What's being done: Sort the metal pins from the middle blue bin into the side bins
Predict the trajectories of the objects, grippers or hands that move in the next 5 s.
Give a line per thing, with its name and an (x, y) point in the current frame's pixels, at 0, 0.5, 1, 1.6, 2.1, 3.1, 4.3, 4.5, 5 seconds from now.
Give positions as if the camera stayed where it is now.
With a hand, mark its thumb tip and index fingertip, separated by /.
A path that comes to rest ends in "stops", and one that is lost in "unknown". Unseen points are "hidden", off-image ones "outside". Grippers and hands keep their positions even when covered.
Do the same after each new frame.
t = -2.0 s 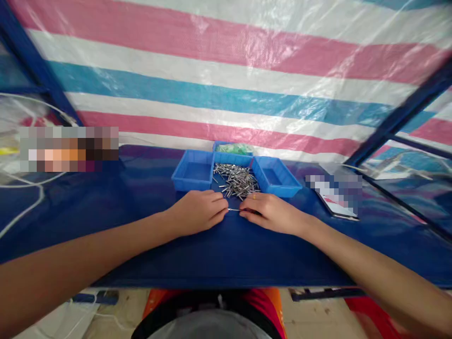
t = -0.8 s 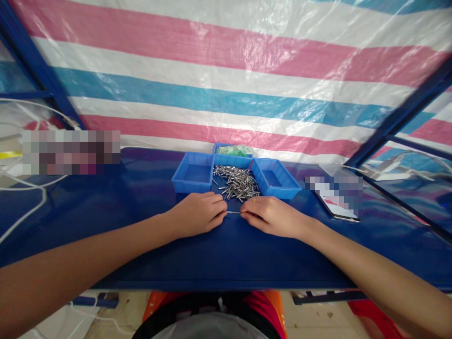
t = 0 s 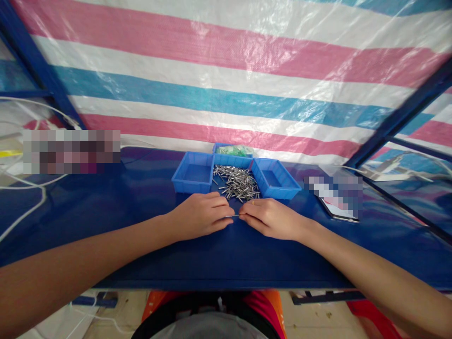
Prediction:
left hand: (231, 220)/(229, 217) (232, 218)/(231, 216) (230, 219)/(228, 219) (234, 220)/(231, 219) (225, 214)/(221, 219) (235, 221)/(236, 217) (230, 220)/(226, 219) stops

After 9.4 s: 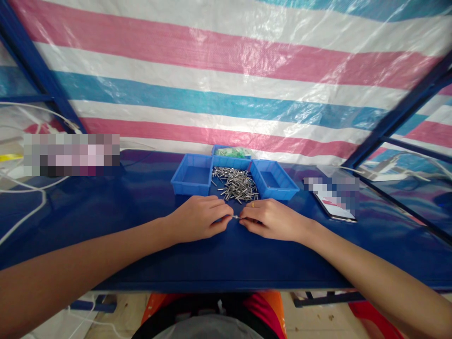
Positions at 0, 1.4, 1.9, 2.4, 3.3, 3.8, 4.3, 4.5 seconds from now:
left hand: (231, 217)/(230, 217) (225, 216)/(223, 217) (224, 215)/(221, 217) (232, 218)/(228, 218) (232, 223)/(233, 223) (232, 221)/(226, 222) (222, 216)/(216, 221) (223, 215)/(218, 219)

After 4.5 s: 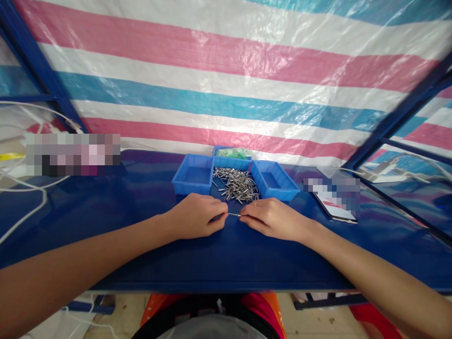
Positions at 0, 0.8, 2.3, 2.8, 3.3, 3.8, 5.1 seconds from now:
silver metal pin: (234, 215) (236, 221) (237, 220) (260, 183) (270, 185) stops
right hand: (243, 219)/(242, 222) (241, 224)/(243, 224) (244, 222)/(243, 224) (263, 185)/(260, 187) (273, 175)/(272, 177) (247, 212)/(232, 204) (246, 212)/(241, 211)

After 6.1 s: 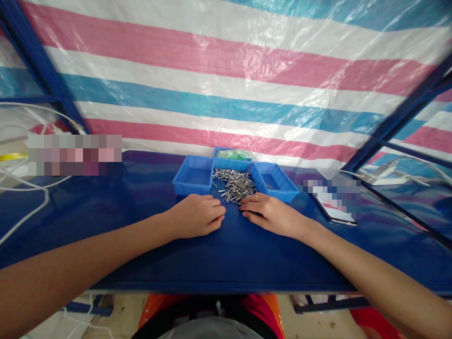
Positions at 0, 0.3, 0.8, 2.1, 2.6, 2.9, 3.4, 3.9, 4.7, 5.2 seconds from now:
silver metal pin: (238, 203) (233, 206) (230, 218) (232, 216) (235, 217) (235, 217) (233, 215) (236, 219) (236, 228) (237, 222)
left hand: (221, 218)/(215, 220) (221, 217)/(215, 219) (223, 220)/(227, 213) (225, 217)/(221, 218) (229, 218)/(224, 219) (228, 219)/(224, 217) (225, 218)/(219, 219) (231, 219)/(227, 217) (233, 230)/(230, 230) (228, 222)/(225, 223)
right hand: (244, 214)/(237, 213) (244, 218)/(236, 216) (244, 226)/(234, 228) (243, 219)/(248, 221) (241, 222)/(240, 221) (243, 220)/(241, 223) (243, 219)/(243, 221) (240, 223)/(239, 224) (237, 230)/(235, 231) (240, 233)/(237, 227)

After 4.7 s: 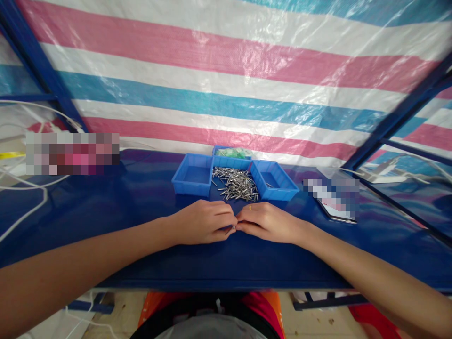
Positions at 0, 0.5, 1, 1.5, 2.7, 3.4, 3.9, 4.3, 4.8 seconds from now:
silver metal pin: (236, 226) (237, 221) (234, 220) (233, 216) (236, 214) (236, 211) (239, 227) (235, 222) (236, 220)
left hand: (234, 228)/(230, 229) (229, 221)/(225, 221) (229, 221)/(224, 222) (226, 217)/(221, 218) (230, 215)/(224, 216) (228, 213)/(226, 216) (237, 230)/(237, 227) (230, 223)/(228, 223) (236, 224)/(232, 222)
right hand: (238, 228)/(235, 229) (241, 232)/(237, 225) (240, 223)/(240, 226) (242, 221)/(242, 224) (244, 218)/(242, 219) (246, 217)/(245, 218) (239, 225)/(244, 228) (242, 223)/(238, 218) (241, 225)/(240, 223)

